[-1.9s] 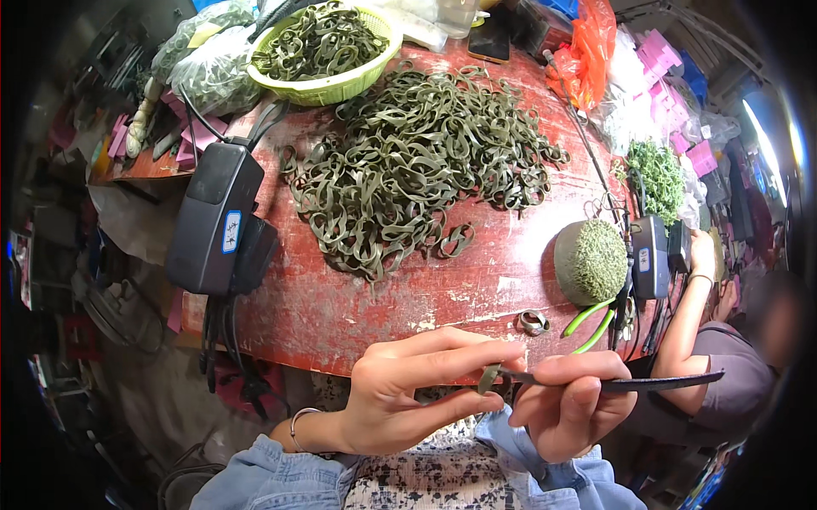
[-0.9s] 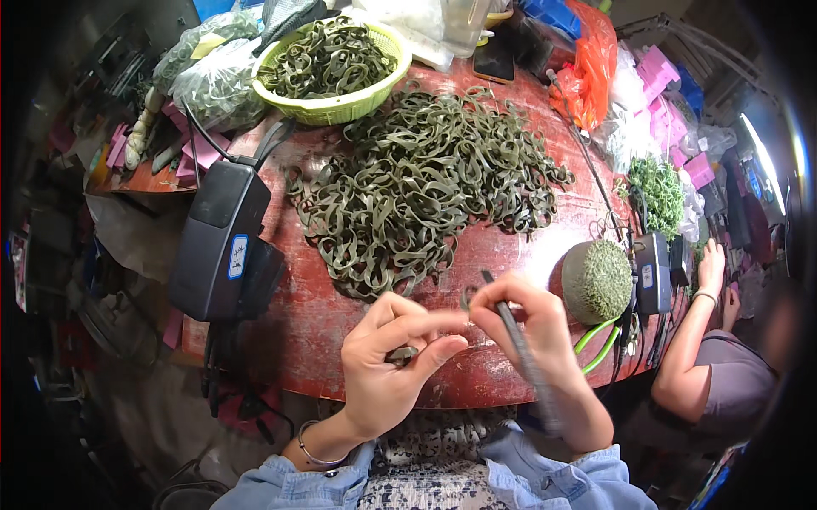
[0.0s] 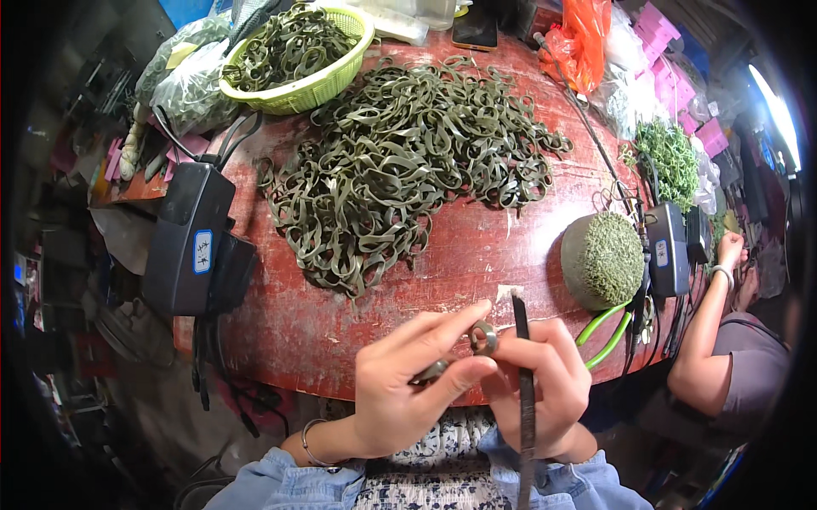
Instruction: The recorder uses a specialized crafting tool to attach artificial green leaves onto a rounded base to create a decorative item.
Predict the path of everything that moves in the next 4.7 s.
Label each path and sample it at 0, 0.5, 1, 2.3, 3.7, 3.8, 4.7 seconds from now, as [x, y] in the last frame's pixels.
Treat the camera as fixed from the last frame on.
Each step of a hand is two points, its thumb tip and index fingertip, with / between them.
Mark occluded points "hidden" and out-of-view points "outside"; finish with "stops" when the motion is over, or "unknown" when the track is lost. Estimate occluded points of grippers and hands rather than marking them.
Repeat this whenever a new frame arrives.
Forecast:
long flat black blade tool: [527, 398] [582, 387] [627, 397] [615, 410] [618, 400] [623, 395] [629, 381]
bunch of olive green rubber loops: [428, 374] [441, 381] [454, 388] [446, 386] [447, 387] [449, 386] [456, 390]
olive green rubber loop: [483, 338] [486, 350] [498, 357] [495, 386] [494, 374] [496, 372] [505, 392]
left hand: [489, 365]/[479, 308] [499, 374]/[494, 312] [498, 382]/[507, 318] [503, 387]/[521, 349] [488, 387]/[527, 339] [493, 387]/[527, 344] [514, 390]/[541, 370]
right hand: [482, 363]/[495, 340] [529, 365]/[533, 333] [538, 394]/[533, 371] [559, 406]/[544, 382] [550, 401]/[543, 387] [576, 393]/[559, 380] [581, 392]/[555, 383]

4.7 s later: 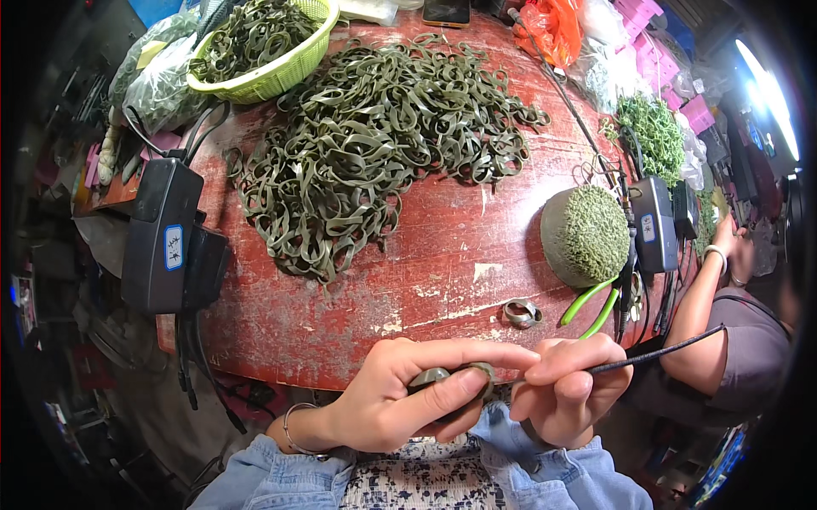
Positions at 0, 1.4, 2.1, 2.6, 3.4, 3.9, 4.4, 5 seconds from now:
long flat black blade tool: [615, 365] [598, 382] [553, 351] [402, 343] [376, 341] [430, 404] [466, 409] [557, 437]
bunch of olive green rubber loops: [429, 377] [433, 381] [385, 365] [271, 329] [284, 328] [287, 360] [376, 380] [365, 409]
olive green rubber loop: [479, 380] [464, 354] [470, 340] hidden hidden hidden hidden hidden
olive green rubber loop: hidden hidden hidden hidden [356, 266] [363, 340] [431, 344] [433, 387]
left hand: [489, 377]/[521, 354] [470, 353]/[479, 296] [461, 365]/[452, 314] [253, 293]/[277, 290] [318, 306]/[321, 295] [332, 341]/[349, 323] [431, 365]/[424, 307] [431, 412]/[459, 349]
right hand: [564, 377]/[535, 368] [556, 367]/[541, 336] [508, 332]/[504, 326] [352, 295]/[349, 279] [359, 287]/[375, 274] [354, 387]/[361, 357] [434, 375]/[432, 344] [506, 451]/[504, 390]

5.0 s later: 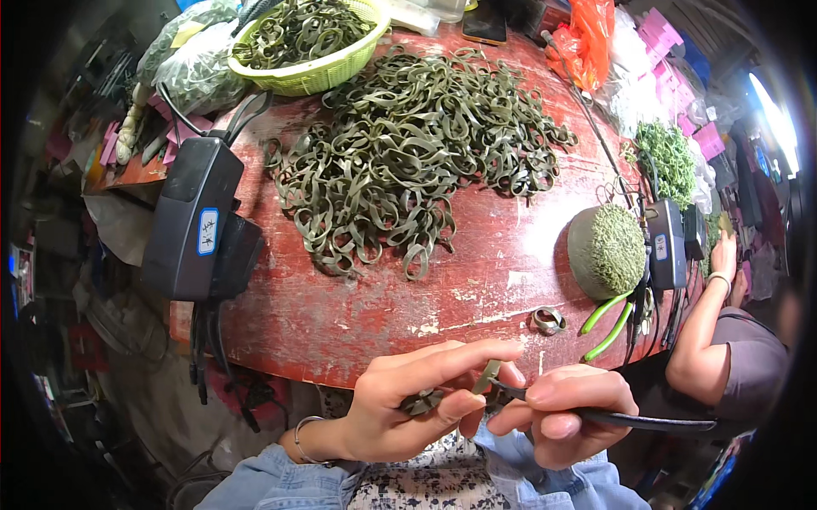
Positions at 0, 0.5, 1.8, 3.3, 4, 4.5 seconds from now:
long flat black blade tool: [604, 417] [600, 434] [610, 413] [606, 408] [602, 411] [596, 421]
bunch of olive green rubber loops: [420, 403] [420, 392] [430, 387] [435, 381] [434, 387] [437, 381]
olive green rubber loop: [488, 380] [488, 380] [498, 383] [501, 374] stops
left hand: [494, 400]/[507, 345] [485, 387]/[509, 339] [495, 384]/[518, 349] [500, 370]/[522, 338] [498, 374]/[517, 334] [498, 368]/[517, 326]
right hand: [564, 431]/[553, 380] [539, 429]/[545, 396] [581, 414]/[565, 372] [549, 387]/[551, 360] [554, 391]/[545, 365] [544, 397]/[544, 367]

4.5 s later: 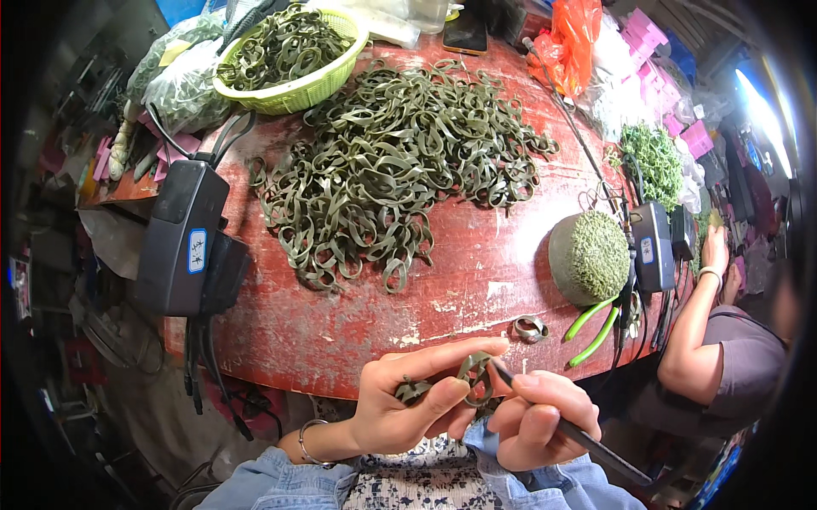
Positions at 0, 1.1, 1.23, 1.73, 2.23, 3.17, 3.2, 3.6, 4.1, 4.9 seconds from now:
long flat black blade tool: [571, 428] [435, 317] [458, 314] [527, 392] [527, 415] [579, 432] [583, 433] [580, 447] [589, 439] [601, 414]
bunch of olive green rubber loops: [412, 390] [326, 351] [330, 357] [386, 383] [435, 413] [421, 413] [421, 413] [423, 415] [425, 418] [414, 411]
olive green rubber loop: hidden hidden [437, 288] [453, 364] [474, 371] [477, 393] [477, 392] [479, 390] [481, 388] [470, 401]
left hand: [469, 378]/[492, 336] [319, 300]/[348, 311] [341, 306]/[348, 330] [444, 376]/[451, 348] [476, 384]/[472, 324] [484, 412]/[500, 358] [479, 412]/[501, 358] [491, 412]/[494, 356] [493, 402]/[499, 348] [468, 383]/[493, 359]
right hand: [518, 406]/[517, 376] [433, 288]/[411, 257] [442, 286]/[437, 265] [455, 379]/[464, 360] [477, 390]/[483, 366] [550, 428]/[541, 386] [558, 422]/[551, 382] [525, 434]/[522, 404] [538, 436]/[533, 405] [578, 424]/[547, 384]

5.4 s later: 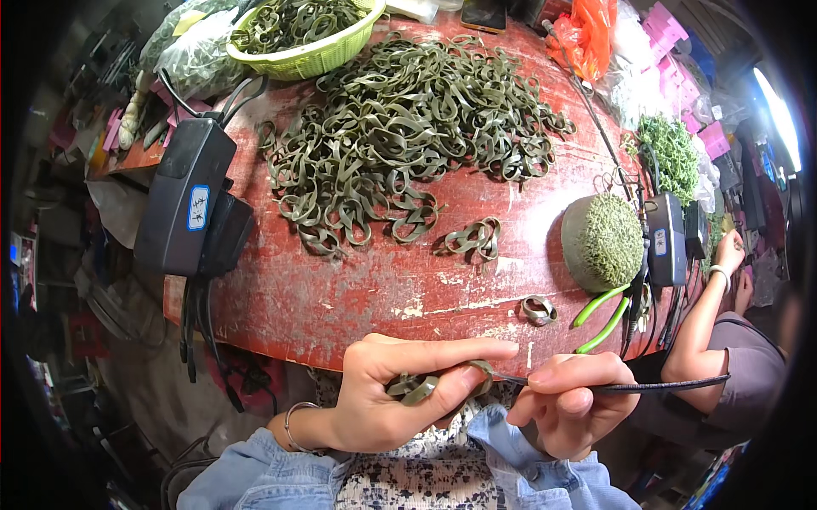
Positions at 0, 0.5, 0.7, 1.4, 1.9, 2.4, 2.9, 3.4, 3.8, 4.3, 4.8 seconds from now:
long flat black blade tool: [613, 389] [609, 390] [605, 390] [604, 400] [602, 388] [601, 373] [564, 386] [528, 325] [486, 293] [463, 281] [542, 344]
bunch of olive green rubber loops: [411, 386] [412, 379] [413, 376] [417, 377] [419, 375] [421, 371] [412, 329] [384, 315] [383, 300] [386, 283] [399, 312]
olive green rubber loop: [477, 379] [477, 379] [477, 377] [477, 371] [479, 367] [477, 365] [459, 332] [425, 315] [423, 300] hidden hidden
left hand: [463, 368]/[501, 344] [472, 370]/[502, 356] [475, 370]/[505, 354] [470, 361]/[500, 345] [472, 359]/[504, 341] [471, 356]/[502, 342] [459, 307]/[469, 295] [428, 293]/[448, 271] [415, 276]/[442, 258] [421, 261]/[417, 291] [452, 305]/[460, 286]
right hand: [571, 398]/[535, 375] [579, 405]/[541, 375] [582, 400]/[542, 370] [551, 397]/[536, 371] [558, 378]/[534, 357] [564, 364]/[531, 347] [531, 366]/[523, 337] [502, 271]/[507, 251] [474, 257]/[487, 234] [453, 243]/[469, 233] [481, 306]/[485, 293]

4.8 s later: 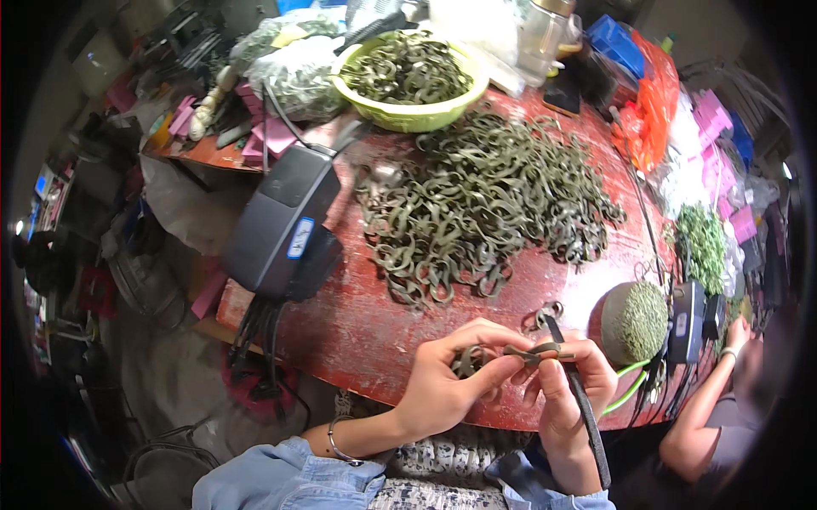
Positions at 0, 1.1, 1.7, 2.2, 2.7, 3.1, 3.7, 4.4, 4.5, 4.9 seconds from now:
long flat black blade tool: [581, 398] [610, 430] [632, 432] [633, 439] [631, 434] [633, 432] [627, 452] [630, 436] [633, 434] [636, 430]
bunch of olive green rubber loops: [468, 362] [486, 397] [496, 414] [501, 413] [503, 413] [507, 410] [506, 409] [508, 401] stops
olive green rubber loop: [536, 353] [535, 385] [544, 409] [550, 417] [551, 418] [553, 416] stops
left hand: [515, 362]/[522, 347] [542, 404]/[548, 358] [552, 428]/[560, 388] [554, 431]/[563, 399] [554, 431]/[564, 397] [560, 424]/[568, 397] [560, 421]/[565, 390] [559, 412]/[565, 395] [559, 411]/[567, 395] [560, 409]/[564, 388]
right hand: [540, 364]/[543, 355] [576, 412]/[582, 377] [579, 434]/[577, 410] [594, 449]/[588, 415] [593, 431]/[588, 410] [592, 426]/[588, 404] [569, 437]/[593, 409] [583, 425]/[587, 402] [591, 432]/[593, 407] [595, 425]/[588, 403]

